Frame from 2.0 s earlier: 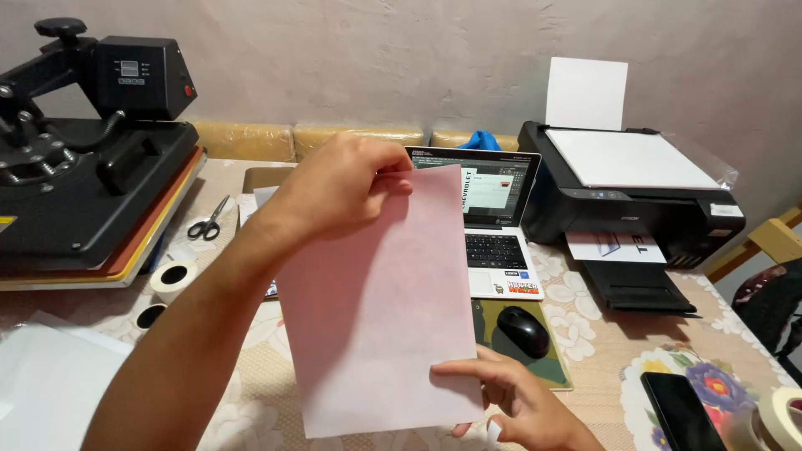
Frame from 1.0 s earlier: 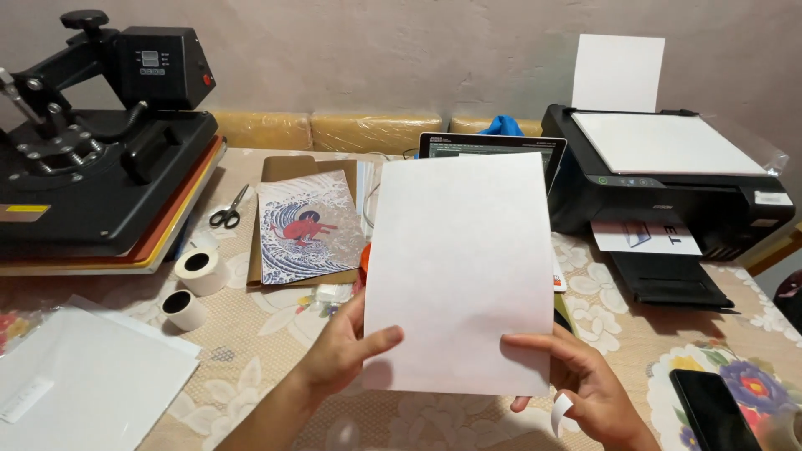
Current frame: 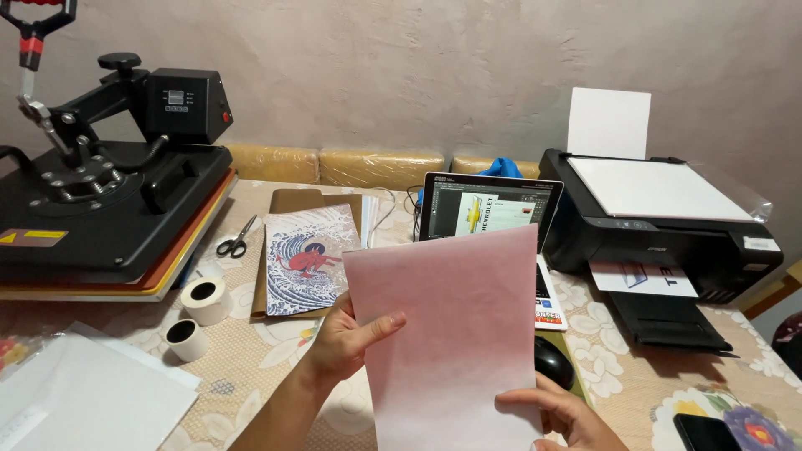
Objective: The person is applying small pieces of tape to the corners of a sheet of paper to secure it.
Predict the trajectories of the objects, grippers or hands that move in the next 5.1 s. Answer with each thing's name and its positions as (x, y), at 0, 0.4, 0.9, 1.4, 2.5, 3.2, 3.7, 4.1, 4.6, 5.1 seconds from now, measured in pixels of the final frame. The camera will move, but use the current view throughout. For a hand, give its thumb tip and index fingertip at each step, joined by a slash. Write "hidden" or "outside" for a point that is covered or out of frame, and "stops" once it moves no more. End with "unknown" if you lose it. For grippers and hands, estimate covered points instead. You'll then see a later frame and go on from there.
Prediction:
pale pink sheet of paper: (451, 351) (452, 353) (460, 364) (458, 362) (473, 366) (489, 373) stops
small piece of white tape: (565, 403) (576, 361) (594, 291) hidden (571, 303) (593, 319) (597, 303) (583, 312) (587, 316) hidden
left hand: (399, 319)/(401, 286) (407, 313)/(414, 289) (415, 337)/(426, 326) (417, 337)/(429, 329) (429, 347)/(448, 328) (436, 346)/(445, 317) (443, 358)/(477, 350) (445, 355)/(470, 344) (441, 354)/(462, 338) (438, 353)/(448, 324)
right hand: (530, 437)/(497, 398) (535, 448)/(505, 401) (620, 285)/(622, 246) (579, 304)/(557, 255) (595, 293)/(568, 263) (616, 322)/(580, 293) (620, 285)/(581, 286) (605, 304)/(583, 279) (610, 312)/(585, 284) (618, 339)/(583, 281)

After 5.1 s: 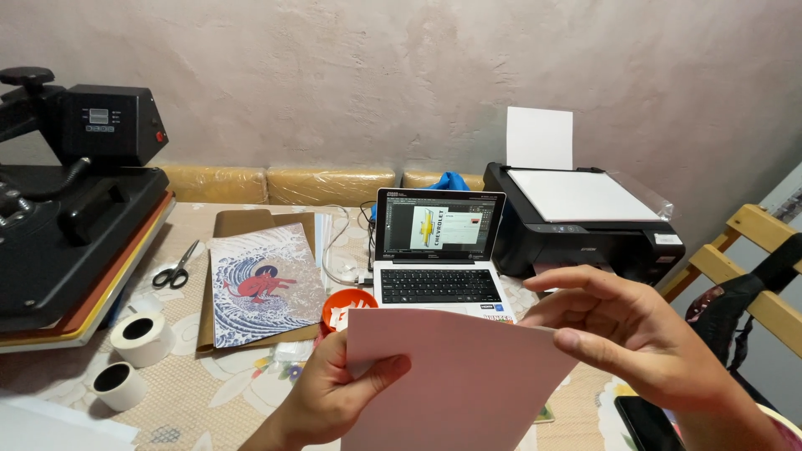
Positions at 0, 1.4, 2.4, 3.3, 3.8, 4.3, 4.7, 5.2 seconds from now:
pale pink sheet of paper: (451, 385) (453, 383) (448, 385) (436, 391) (425, 382) (397, 353) (454, 296) (459, 298)
left hand: (401, 366)/(409, 336) (401, 367)/(411, 339) (402, 382)/(411, 341) (386, 346)/(400, 350) (370, 328)/(381, 310) (321, 284)/(329, 267) (383, 349)/(387, 292) (401, 356)/(388, 287)
right hand: (562, 334)/(529, 283) (540, 323)/(527, 310) (529, 338)/(520, 311) (525, 340)/(514, 309) (513, 336)/(520, 322) (473, 388)/(466, 359) (514, 335)/(513, 313) (495, 358)/(511, 304)

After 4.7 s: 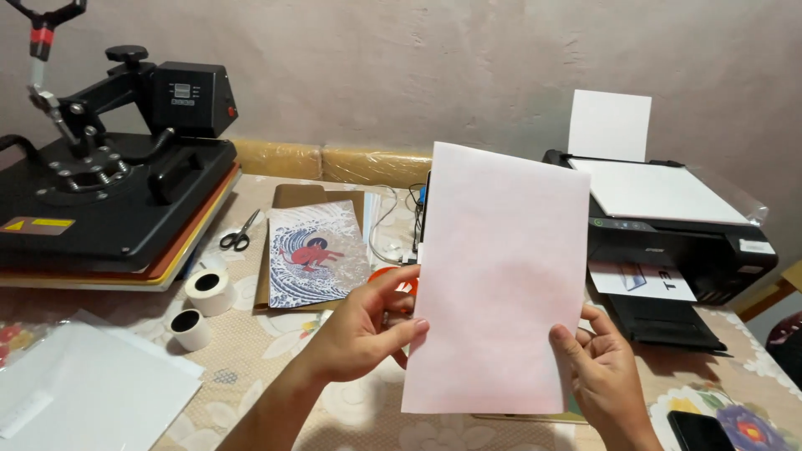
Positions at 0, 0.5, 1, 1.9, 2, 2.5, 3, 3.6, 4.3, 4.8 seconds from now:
pale pink sheet of paper: (499, 282) (502, 285) (477, 305) (474, 320) (471, 321) (442, 347) (396, 417) (391, 390) stops
left hand: (423, 326)/(431, 271) (440, 334)/(432, 266) (433, 312)/(418, 237) (411, 282)/(416, 232) (406, 286)/(405, 235) (381, 305)/(384, 272) (299, 450)/(299, 429) (317, 403)/(298, 388) (349, 337)/(346, 339) (364, 339)/(364, 343)
right hand: (559, 330)/(560, 308) (536, 350)/(559, 298) (525, 364)/(531, 310) (529, 377)/(541, 317) (528, 379)/(538, 317) (516, 406)/(515, 336) (454, 405)/(442, 378) (421, 346)/(418, 328) (383, 293)/(383, 278) (400, 283)/(396, 280)

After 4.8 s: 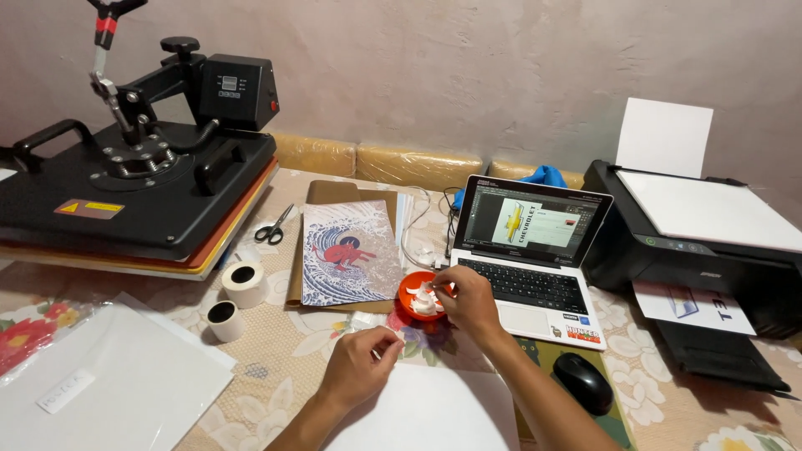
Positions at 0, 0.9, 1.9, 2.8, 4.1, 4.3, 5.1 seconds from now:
pale pink sheet of paper: (426, 413) (426, 413) (426, 413) (426, 413) (426, 413) (426, 413) (454, 427)
small piece of white tape: (429, 289) (477, 313) (478, 319) (476, 321) hidden hidden (527, 366)
left hand: (400, 345)/(400, 348) (470, 327)/(473, 325) (473, 330)/(476, 334) (472, 328)/(477, 333) (421, 269)/(424, 275) (428, 251)/(428, 257) (463, 400)/(461, 362)
right hand: (437, 289)/(433, 285) (489, 315)/(481, 308) (493, 327)/(484, 324) (488, 329)/(482, 324) (560, 350)/(537, 366) (522, 375)/(508, 389) (540, 357)/(517, 380)

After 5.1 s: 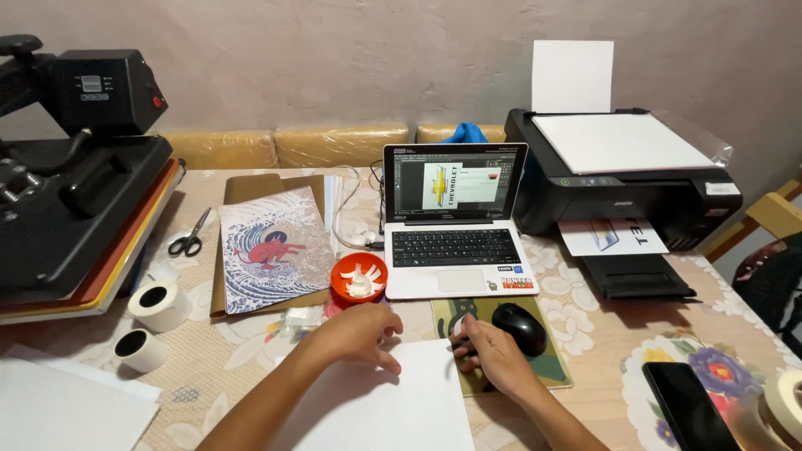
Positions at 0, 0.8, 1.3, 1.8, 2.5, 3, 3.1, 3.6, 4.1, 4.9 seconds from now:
pale pink sheet of paper: (382, 407) (382, 406) (372, 403) (355, 412) stops
small piece of white tape: (457, 328) (454, 314) (452, 304) (439, 331) (442, 344) (446, 347) (445, 340) (446, 352) hidden hidden
left hand: (397, 376)/(395, 337) (417, 393)/(407, 342) (423, 363)/(417, 340) (431, 364)/(427, 345) (438, 359)/(427, 340) (433, 360)/(426, 349) (436, 363)/(425, 347) (437, 363)/(426, 350) stops
right hand: (467, 317)/(452, 342) (468, 319)/(448, 341) (463, 298)/(448, 277) (445, 329)/(424, 313) (442, 353)/(443, 340) (455, 345)/(443, 346) (463, 329)/(444, 330) (437, 339)/(422, 325) (442, 356)/(427, 314) (445, 360)/(440, 321)

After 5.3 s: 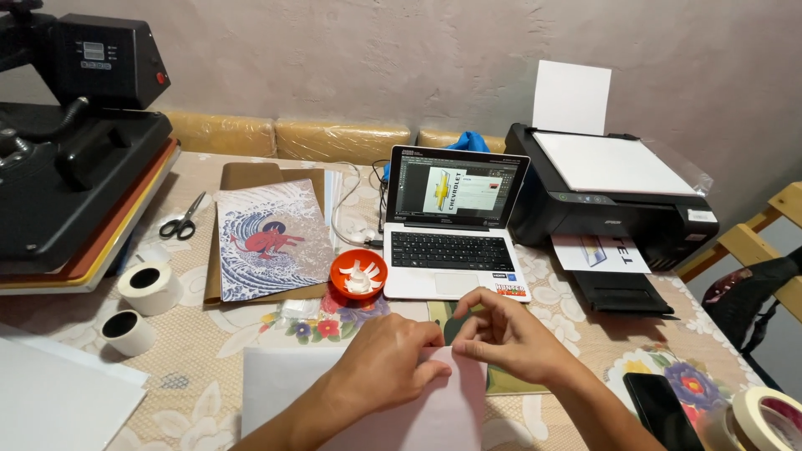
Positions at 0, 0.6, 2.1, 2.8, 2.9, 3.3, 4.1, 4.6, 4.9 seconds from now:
pale pink sheet of paper: (370, 406) (370, 402) (393, 362) stops
small piece of white tape: hidden hidden hidden (400, 245) (400, 251) (404, 264) (407, 264) (420, 269) (419, 257)
left hand: (449, 369)/(433, 352) (443, 372)/(426, 343) (360, 274)/(361, 275) (398, 247)/(395, 245) (396, 253)/(397, 249) (397, 264)/(393, 245) (402, 269)/(396, 241) (415, 272)/(408, 244) (409, 266)/(402, 240)
right hand: (455, 344)/(456, 323) (448, 361)/(451, 336) (414, 342)/(421, 306) (407, 260)/(404, 251) (415, 264)/(405, 259) (432, 272)/(413, 269) (428, 273)/(413, 272) (413, 278)/(426, 276) (430, 263)/(433, 266)

